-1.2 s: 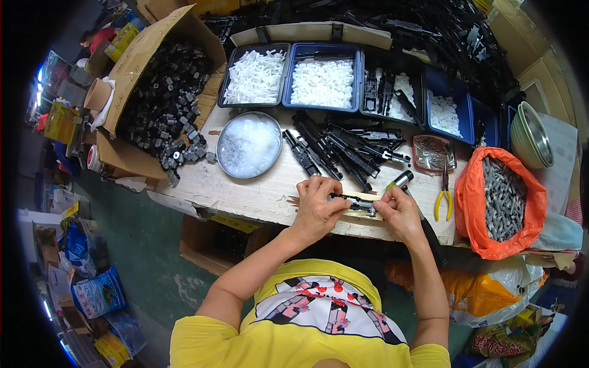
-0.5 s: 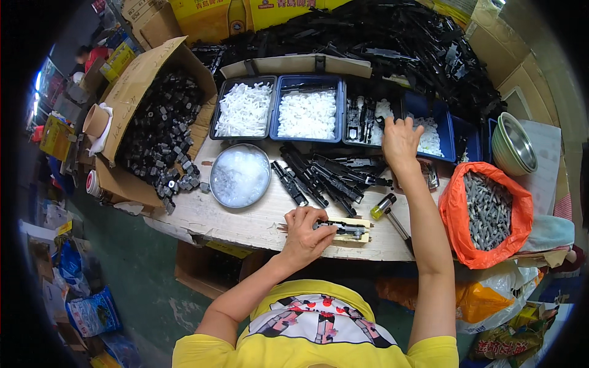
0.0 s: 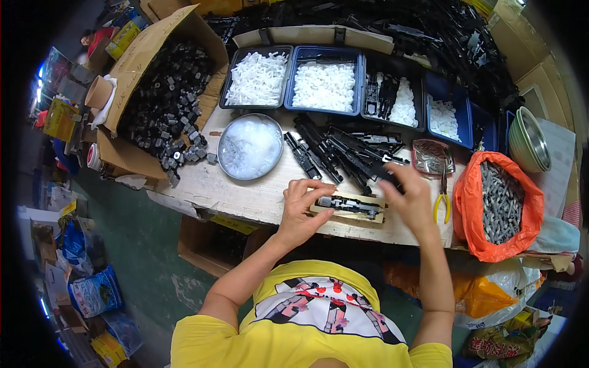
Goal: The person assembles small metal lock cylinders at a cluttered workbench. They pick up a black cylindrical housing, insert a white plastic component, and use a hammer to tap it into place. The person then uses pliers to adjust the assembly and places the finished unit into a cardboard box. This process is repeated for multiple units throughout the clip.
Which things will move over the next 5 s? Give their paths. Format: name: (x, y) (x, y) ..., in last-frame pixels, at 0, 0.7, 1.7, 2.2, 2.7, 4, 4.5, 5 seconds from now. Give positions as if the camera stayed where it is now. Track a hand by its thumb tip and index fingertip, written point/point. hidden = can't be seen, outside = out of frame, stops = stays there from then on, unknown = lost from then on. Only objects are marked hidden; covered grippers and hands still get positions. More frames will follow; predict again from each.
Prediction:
black plastic housing with metal mechanism: (350, 205) (333, 203) (351, 208) (347, 206) (338, 203) (328, 196) (321, 210) (281, 248)
black plastic cover piece: (387, 177) (331, 200) (346, 204) (345, 203) (336, 201) (328, 194) (318, 210) (277, 250)
hammer with yellow tip and black handle: (417, 216) (417, 216) (391, 228) (395, 227) (378, 208) (407, 210) stops
yellow-handled pliers: (443, 197) (443, 197) (443, 197) (443, 197) (443, 197) (399, 216) (355, 227) (324, 238)
left hand: (330, 213)/(332, 193) (320, 209)/(323, 190) (324, 213)/(348, 209) (320, 206)/(340, 183) (322, 212)/(312, 176) (334, 202)/(338, 186) (333, 213)/(331, 197) (295, 225)/(305, 231)
right hand: (382, 184)/(388, 167) (341, 210)/(340, 196) (381, 221)/(388, 221) (378, 216)/(386, 215) (347, 188)/(360, 192) (389, 218)/(397, 215) (351, 234)/(360, 226) (331, 247)/(340, 239)

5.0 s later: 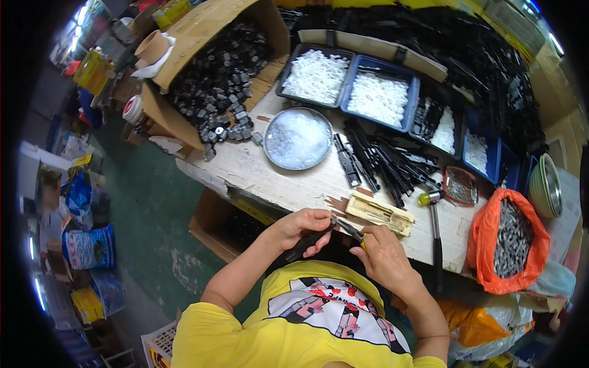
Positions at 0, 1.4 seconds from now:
left hand: (329, 222)/(336, 231) (251, 161)/(250, 150)
right hand: (358, 250)/(368, 244) (428, 134)/(419, 124)

